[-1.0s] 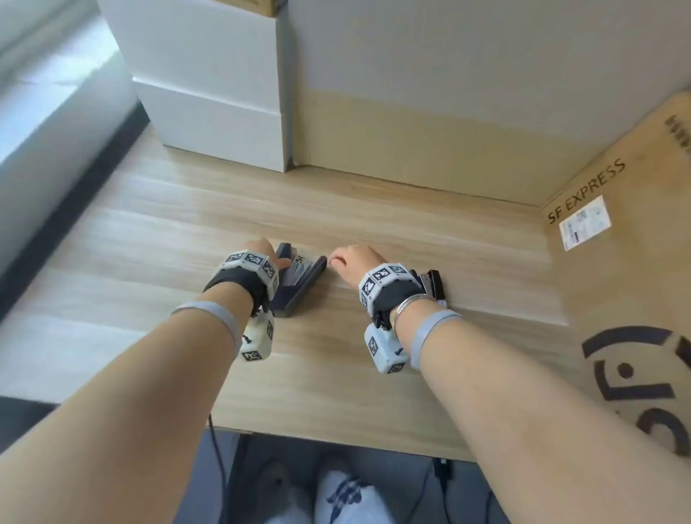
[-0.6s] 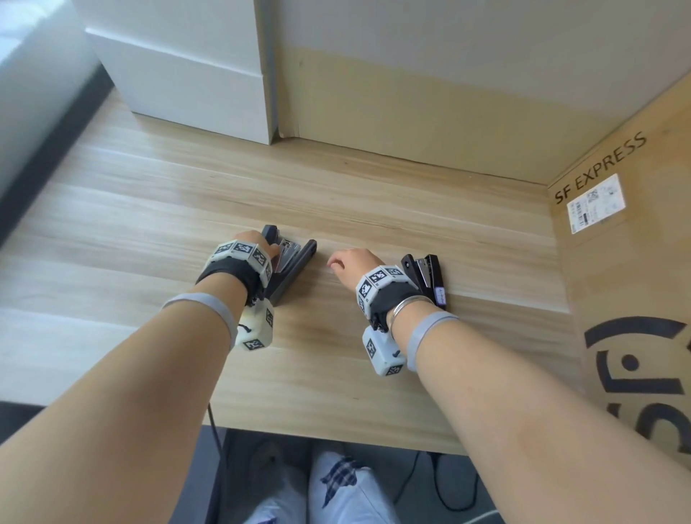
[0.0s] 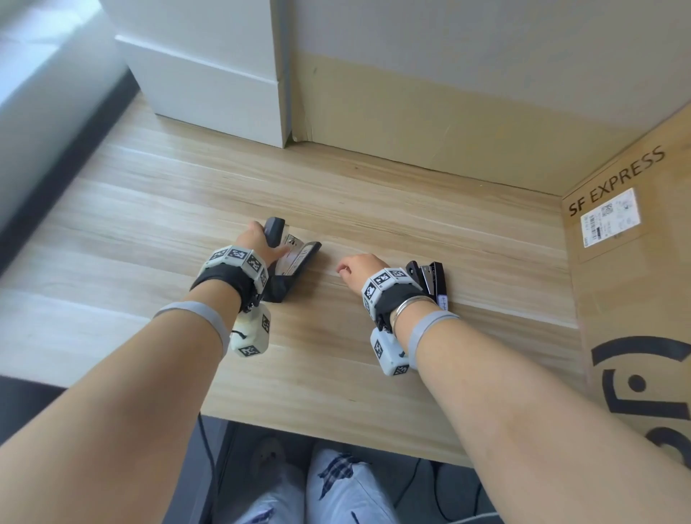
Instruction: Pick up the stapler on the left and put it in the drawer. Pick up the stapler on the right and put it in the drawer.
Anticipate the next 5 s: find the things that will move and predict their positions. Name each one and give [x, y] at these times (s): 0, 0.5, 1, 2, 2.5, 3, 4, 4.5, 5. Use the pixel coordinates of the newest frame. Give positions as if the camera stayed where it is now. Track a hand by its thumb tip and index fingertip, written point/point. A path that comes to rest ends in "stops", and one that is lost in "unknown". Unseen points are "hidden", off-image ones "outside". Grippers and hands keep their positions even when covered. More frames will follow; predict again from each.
large dark grey stapler: [287, 263] [276, 267] [132, 334] [61, 476] [96, 450] [99, 451] hidden hidden hidden
slim black stapler: [431, 284] [431, 284] [431, 284] [431, 284] [431, 284] [431, 284] [431, 284] [421, 274] [368, 276]
left hand: [289, 247]/[264, 241] [273, 274]/[260, 256] [131, 344]/[114, 314] [60, 494]/[44, 481] [91, 471]/[78, 454] [104, 466]/[82, 448] [212, 326]/[221, 319] [261, 300]/[262, 297] [239, 308]/[242, 302]
right hand: [345, 266]/[337, 268] [333, 280]/[324, 285] [243, 317]/[240, 318] [133, 372]/[130, 342] [129, 373]/[130, 343] [132, 376]/[133, 345] [360, 293]/[359, 274] [417, 289]/[446, 260] [351, 295]/[382, 268]

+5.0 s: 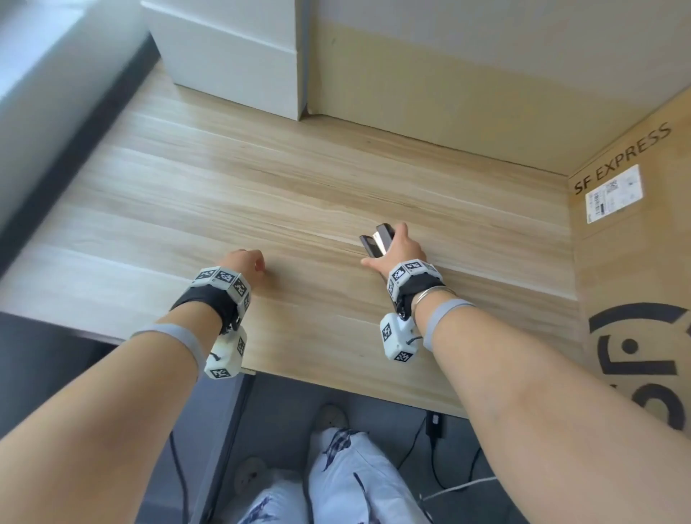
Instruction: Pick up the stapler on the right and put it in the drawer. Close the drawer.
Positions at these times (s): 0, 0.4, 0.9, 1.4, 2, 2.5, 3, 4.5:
slim black stapler: [379, 243] [254, 297] [132, 411] [166, 433] [173, 432] [159, 442] [159, 442] hidden
grey drawer with wooden front: [189, 448] [189, 448] [189, 448] [189, 448] [189, 448] [189, 448] [163, 428] [186, 352]
left hand: [257, 269]/[259, 265] [167, 316]/[180, 312] [69, 424]/[85, 418] [91, 449]/[105, 444] [99, 454]/[111, 448] [58, 501]/[69, 495] outside [152, 363]/[118, 367]
right hand: [364, 260]/[393, 235] [234, 316]/[244, 266] [127, 406]/[118, 385] [151, 431]/[167, 405] [170, 422]/[185, 399] [162, 391]/[151, 393] [138, 356]/[130, 358] [232, 300]/[227, 298]

